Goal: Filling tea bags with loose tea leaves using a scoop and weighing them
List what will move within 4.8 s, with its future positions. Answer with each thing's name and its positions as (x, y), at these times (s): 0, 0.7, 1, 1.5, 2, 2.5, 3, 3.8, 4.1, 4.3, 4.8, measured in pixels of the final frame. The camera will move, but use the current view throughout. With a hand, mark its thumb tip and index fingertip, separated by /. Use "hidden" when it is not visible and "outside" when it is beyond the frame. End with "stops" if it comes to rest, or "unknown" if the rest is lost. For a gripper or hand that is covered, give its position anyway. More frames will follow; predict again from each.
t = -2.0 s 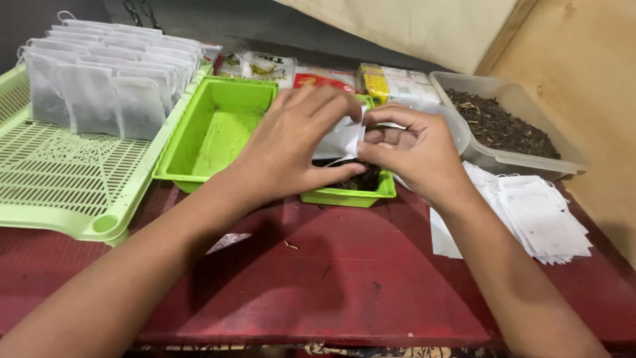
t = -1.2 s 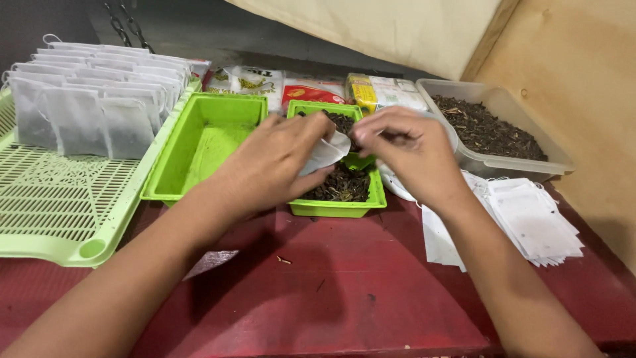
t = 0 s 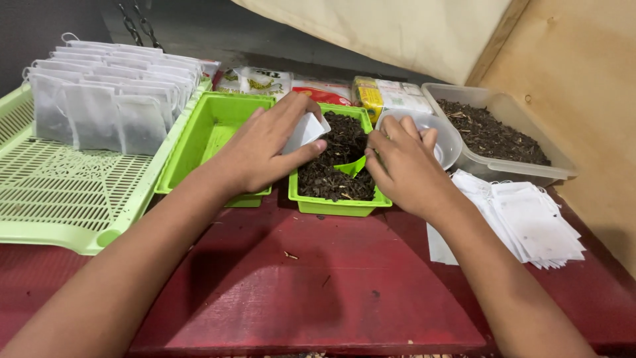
white drawstring tea bag: (306, 132) (310, 133) (312, 137) (315, 143) (313, 146) (315, 151) (328, 156) (330, 141) (331, 144) (334, 142) (339, 140)
green plastic scoop: (354, 166) (355, 166) (357, 160) (377, 144) (376, 142) (370, 140) (366, 142) (368, 129) (360, 134) (360, 133) (361, 128)
left hand: (322, 146)/(318, 116) (326, 142)/(321, 120) (326, 145)/(323, 124) (330, 155)/(328, 112) (333, 155)/(329, 127) (332, 161)/(335, 140) (335, 175)/(339, 132) (328, 164)/(332, 108) (330, 164)/(337, 114) (333, 171)/(339, 105) (350, 169)/(350, 108)
right hand: (367, 155)/(376, 158) (369, 155)/(373, 160) (380, 147)/(382, 153) (405, 128)/(407, 135) (402, 125)/(407, 134) (393, 128)/(396, 135) (385, 129)/(391, 134) (381, 121)/(387, 126) (372, 126)/(378, 130) (369, 127)/(374, 129) (362, 130)/(367, 129)

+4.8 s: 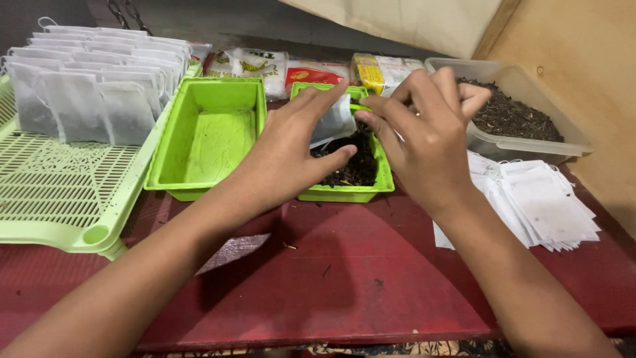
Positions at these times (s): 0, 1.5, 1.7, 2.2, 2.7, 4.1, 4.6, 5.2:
white drawstring tea bag: (334, 121) (314, 84) (307, 90) (325, 108) (328, 109) (332, 80) (338, 80) (339, 89)
green plastic scoop: (358, 107) (381, 86) (356, 134) (343, 148) stops
left hand: (347, 152)/(345, 86) (312, 87)/(320, 79) (316, 91)/(305, 83) (319, 91)/(325, 77) (324, 102)/(311, 91) (330, 128)/(334, 104) (335, 121)/(330, 95) (336, 119)/(334, 111)
right hand: (359, 109)/(364, 108) (409, 66)/(415, 71) (376, 117)/(381, 113) (361, 111)/(356, 96) (360, 129)/(365, 129) (357, 124)/(367, 129) (359, 117)/(370, 132) (349, 136)/(345, 120)

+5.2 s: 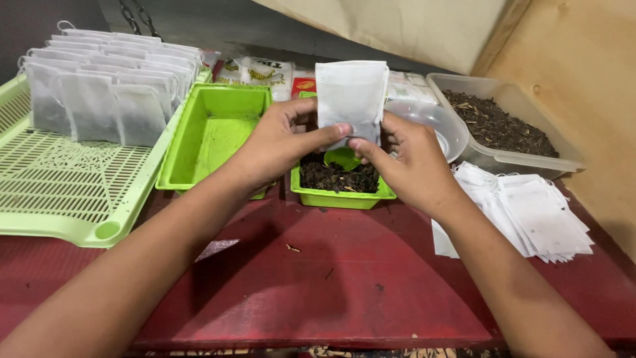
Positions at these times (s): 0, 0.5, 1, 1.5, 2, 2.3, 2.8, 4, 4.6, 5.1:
white drawstring tea bag: (351, 102) (357, 107) (349, 117) (378, 90) (444, 98) (450, 97) (447, 91) (431, 136) stops
left hand: (347, 130)/(344, 123) (348, 132)/(348, 116) (346, 135)/(346, 121) (352, 133)/(343, 97) (347, 135)/(353, 112) (357, 133)/(362, 117) (428, 92)/(416, 76) (430, 124)/(424, 123) (452, 87)/(427, 97) (440, 82)/(417, 85)
right hand: (358, 147)/(355, 132) (365, 131)/(360, 109) (360, 138)/(360, 122) (385, 110)/(389, 93) (449, 110)/(464, 107) (457, 109)/(468, 106) (450, 108)/(464, 102) (453, 121)/(459, 121) (460, 114)/(472, 106) (449, 127)/(461, 114)

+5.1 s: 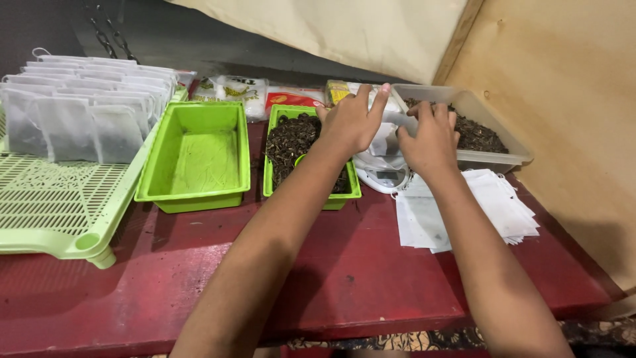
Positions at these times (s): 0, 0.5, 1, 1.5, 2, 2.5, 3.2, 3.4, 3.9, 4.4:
left hand: (385, 88)/(370, 93) (383, 91)/(368, 95) (383, 104)/(364, 110) (384, 108)/(365, 112) (383, 113)/(365, 111) (382, 112)/(366, 114) (383, 110)/(370, 110) (383, 109)/(371, 108) (381, 108)/(370, 104) (381, 105)/(370, 99)
right hand: (402, 129)/(413, 117) (400, 128)/(412, 122) (396, 131)/(407, 124) (395, 134)/(402, 132) (396, 129)/(402, 131) (395, 131)/(403, 134) (396, 132)/(403, 136) (398, 133)/(404, 136) (399, 129)/(406, 134) (397, 126)/(407, 128)

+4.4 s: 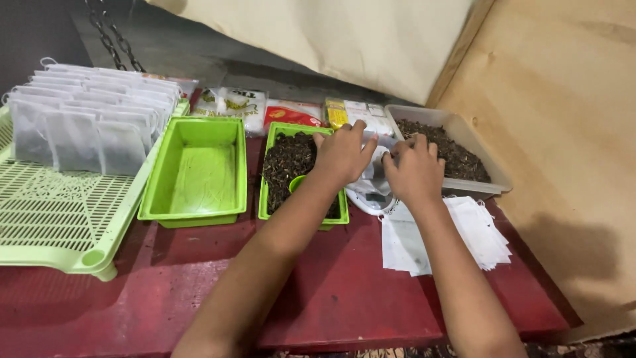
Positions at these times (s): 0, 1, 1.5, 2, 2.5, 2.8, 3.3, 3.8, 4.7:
white drawstring tea bag: (376, 164) (375, 171) (376, 167) (376, 167) (377, 168) (379, 153) (382, 127) (336, 140) outside
left hand: (372, 138)/(363, 129) (371, 145)/(359, 136) (371, 146)/(360, 143) (370, 148)/(361, 145) (372, 145)/(361, 144) (373, 142)/(360, 128) (366, 125)/(361, 105) (329, 141)/(329, 130) outside
right hand: (386, 157)/(395, 158) (388, 157)/(396, 158) (384, 156)/(391, 156) (383, 156)/(386, 160) (382, 156)/(387, 160) (394, 147)/(387, 148) (399, 136)/(399, 121) (354, 142)/(367, 122) (32, 98)/(34, 101)

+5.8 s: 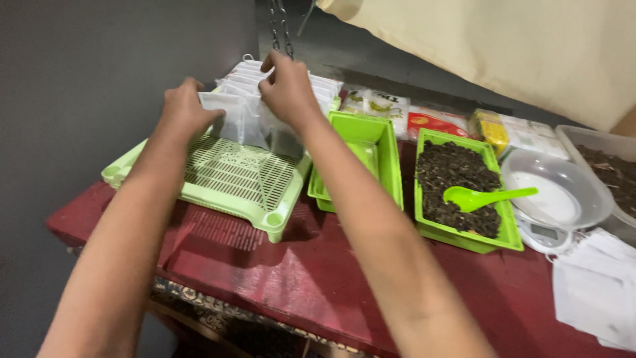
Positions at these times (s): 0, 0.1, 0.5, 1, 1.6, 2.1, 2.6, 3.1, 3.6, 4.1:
white drawstring tea bag: outside outside outside outside outside outside (548, 189) (527, 192) (549, 184) (540, 197)
left hand: (220, 117)/(198, 89) (227, 104)/(192, 63) (351, 80)/(350, 40) outside outside outside (520, 175)/(516, 159) (507, 183)/(492, 182) (501, 192)/(503, 186) (526, 239)/(549, 172)
right hand: (266, 83)/(260, 73) (289, 74)/(281, 64) (441, 138)/(448, 123) outside outside outside (560, 170)/(570, 164) (538, 190)/(545, 174) (546, 196)/(532, 185) (535, 204)/(523, 201)

